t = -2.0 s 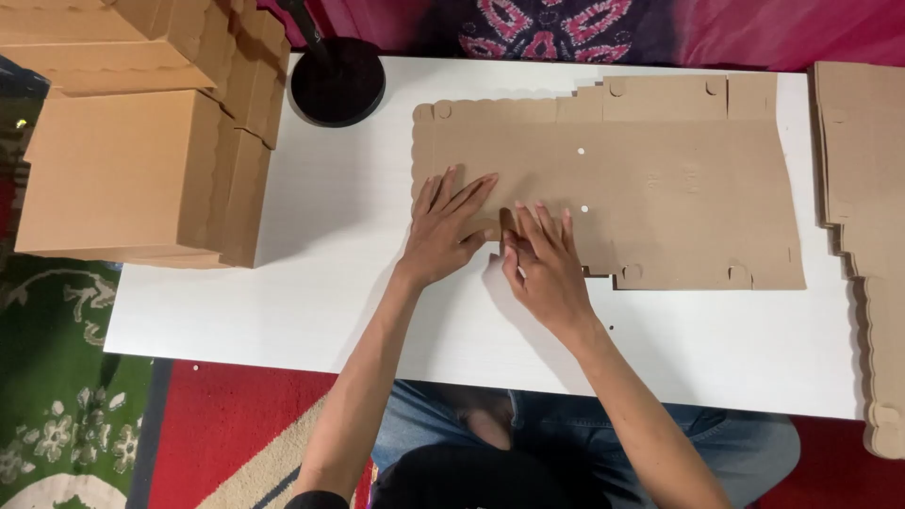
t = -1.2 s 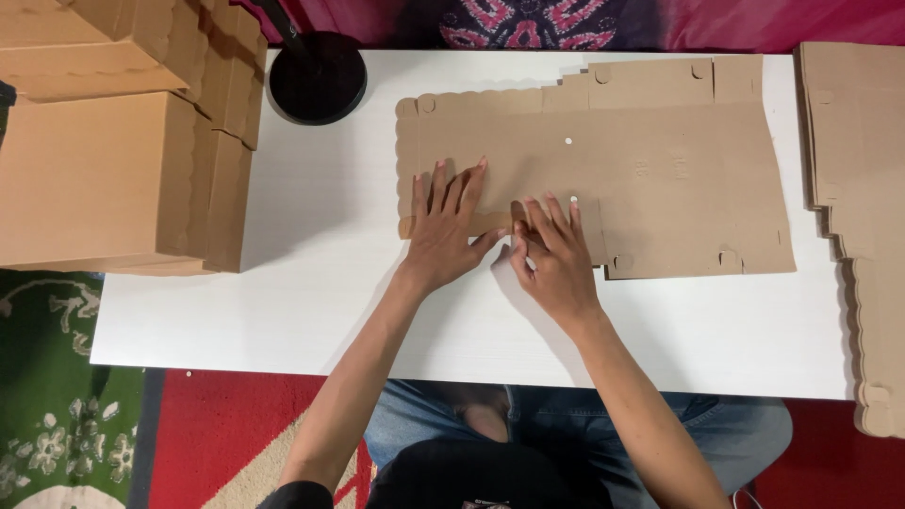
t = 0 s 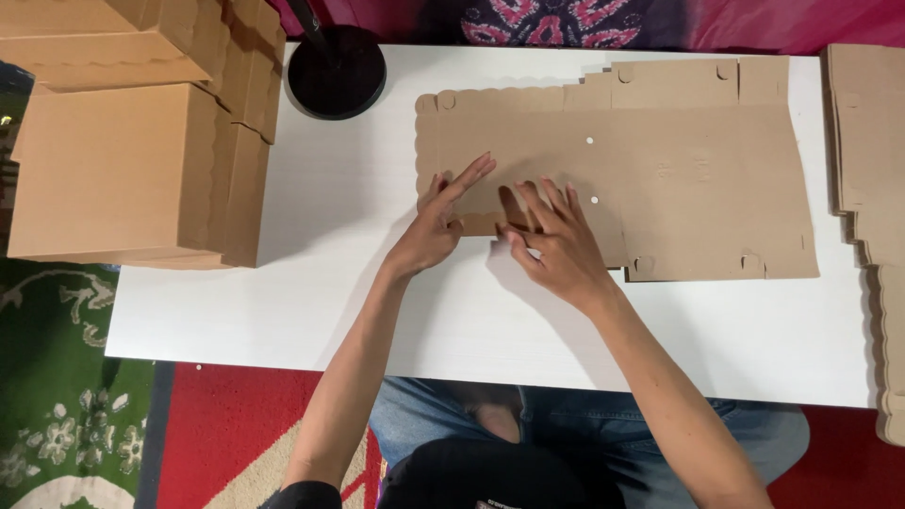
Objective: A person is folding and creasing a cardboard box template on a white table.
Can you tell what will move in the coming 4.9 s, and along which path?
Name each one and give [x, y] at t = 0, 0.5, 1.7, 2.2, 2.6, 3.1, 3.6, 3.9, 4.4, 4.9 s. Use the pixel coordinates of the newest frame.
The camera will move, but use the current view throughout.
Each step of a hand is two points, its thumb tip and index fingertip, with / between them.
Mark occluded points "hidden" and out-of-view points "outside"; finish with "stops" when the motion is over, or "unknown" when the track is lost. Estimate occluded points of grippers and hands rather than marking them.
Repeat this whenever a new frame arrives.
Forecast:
left hand: [457, 226]/[486, 152] [456, 230]/[485, 155] [456, 229]/[485, 154] [457, 232]/[485, 158] [459, 233]/[485, 155] [459, 233]/[485, 156] [455, 233]/[484, 158] [458, 226]/[479, 153] [447, 195]/[463, 148] [442, 194]/[456, 145]
right hand: [510, 236]/[506, 234] [535, 237]/[528, 237] [483, 243]/[474, 237] [541, 240]/[536, 239] [505, 240]/[508, 240] [507, 243]/[509, 244] [562, 241]/[562, 246] [489, 242]/[495, 244] [506, 244]/[503, 244] [508, 247]/[500, 248]

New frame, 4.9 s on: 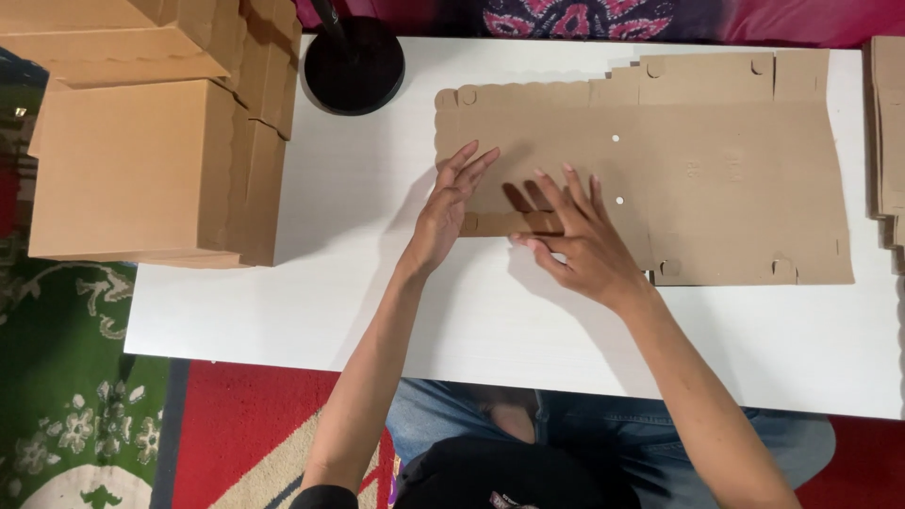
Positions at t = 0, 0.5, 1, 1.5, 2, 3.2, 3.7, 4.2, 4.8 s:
flat brown cardboard box template: [639, 170] [642, 169] [640, 169] [642, 168] [641, 169] [632, 167] [631, 184] [625, 194] [627, 196]
left hand: [465, 190]/[479, 139] [470, 193]/[481, 141] [471, 196]/[478, 140] [473, 203]/[482, 143] [474, 206]/[482, 143] [486, 214]/[501, 160] [517, 254]/[501, 218] [505, 247]/[490, 213] [489, 260]/[484, 221]
right hand: [531, 245]/[521, 245] [491, 242]/[488, 240] [586, 239]/[573, 234] [507, 241]/[506, 243] [534, 240]/[525, 238] [566, 234]/[555, 231] [525, 246]/[531, 220] [537, 246]/[528, 228] [523, 243]/[517, 231]

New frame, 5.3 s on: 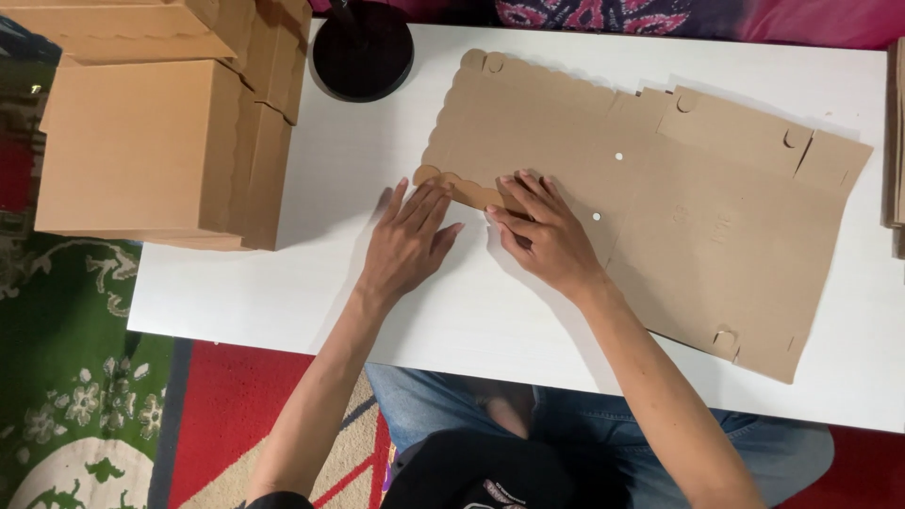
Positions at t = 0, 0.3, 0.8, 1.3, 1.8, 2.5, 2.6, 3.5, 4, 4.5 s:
flat brown cardboard box template: [629, 192] [637, 187] [641, 178] [643, 180] [653, 181] [671, 179] [675, 181] [676, 184] stops
left hand: [463, 224]/[453, 192] [490, 252]/[484, 215] [502, 269]/[503, 221] [502, 219]/[463, 165] [494, 211]/[472, 153] [535, 229]/[519, 174] [538, 231]/[528, 180] [566, 246]/[562, 169] [522, 245]/[514, 156] [538, 230]/[509, 151]
right hand: [500, 225]/[489, 212] [510, 226]/[498, 215] [521, 228]/[517, 224] [512, 227]/[504, 219] [530, 224]/[517, 217] [562, 220]/[590, 168] [563, 224]/[593, 173] [571, 229]/[606, 175] stops

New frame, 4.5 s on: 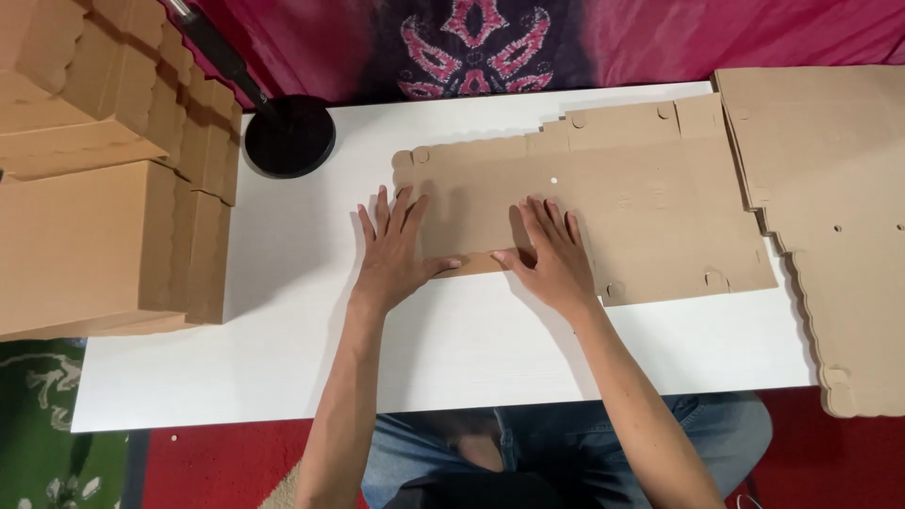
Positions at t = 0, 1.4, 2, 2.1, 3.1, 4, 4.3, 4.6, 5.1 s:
left hand: [465, 265]/[428, 199] [423, 275]/[379, 191] [433, 283]/[398, 196] [422, 286]/[388, 193] [436, 281]/[406, 189] [487, 266]/[464, 188] [466, 278]/[436, 191] [445, 286]/[421, 196] [480, 268]/[427, 189]

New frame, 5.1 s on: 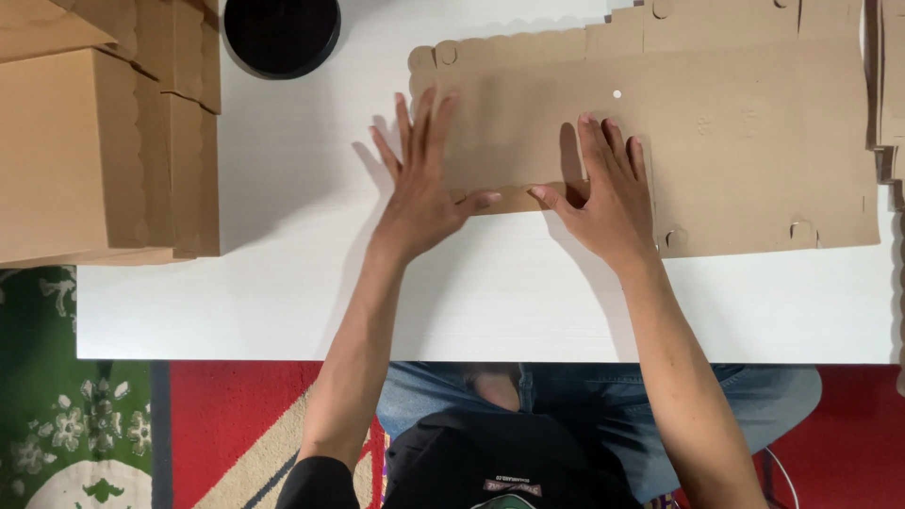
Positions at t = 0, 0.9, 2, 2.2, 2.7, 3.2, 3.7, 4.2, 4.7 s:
left hand: [512, 203]/[453, 99] [471, 208]/[430, 101] [468, 208]/[432, 105] [466, 209]/[432, 104] [466, 210]/[434, 104] [463, 208]/[431, 103] [461, 207]/[429, 102] [461, 209]/[429, 104] [457, 214]/[429, 107]
right hand: [535, 191]/[583, 118] [527, 202]/[580, 119] [482, 208]/[535, 97] [530, 206]/[601, 91] [480, 211]/[529, 99] [564, 206]/[638, 98] [515, 207]/[574, 92] [542, 204]/[606, 88] [532, 208]/[598, 94]

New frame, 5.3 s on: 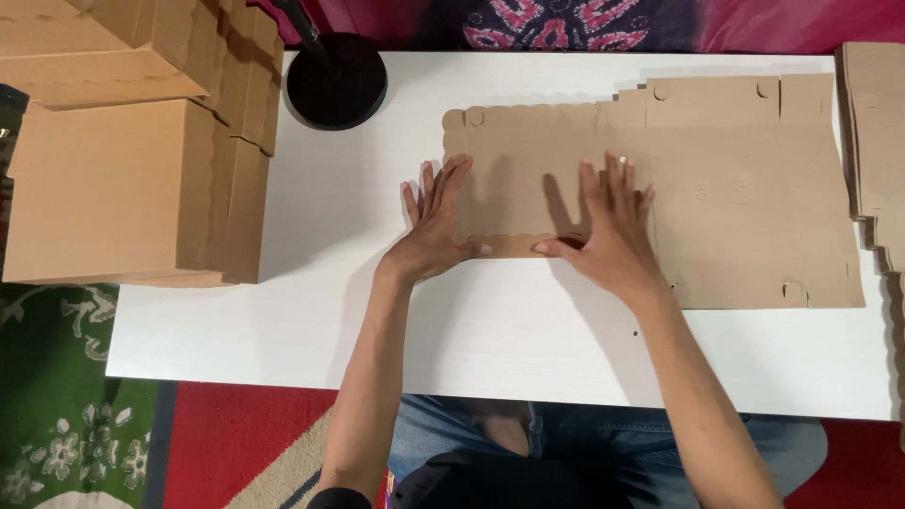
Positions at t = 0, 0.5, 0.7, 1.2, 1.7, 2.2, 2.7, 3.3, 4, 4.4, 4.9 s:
left hand: [485, 252]/[466, 160] [489, 252]/[468, 158] [487, 252]/[466, 161] [487, 252]/[468, 160] [485, 252]/[467, 161] [486, 252]/[468, 162] [467, 250]/[450, 165] [469, 249]/[449, 160] [458, 252]/[415, 162] [457, 250]/[421, 161] [456, 254]/[428, 163]
right hand: [532, 249]/[583, 157] [494, 250]/[533, 159] [509, 254]/[555, 158] [518, 256]/[568, 157] [579, 252]/[647, 163] [528, 255]/[583, 162] [522, 254]/[576, 158] [499, 254]/[542, 164] [513, 247]/[565, 164] stops

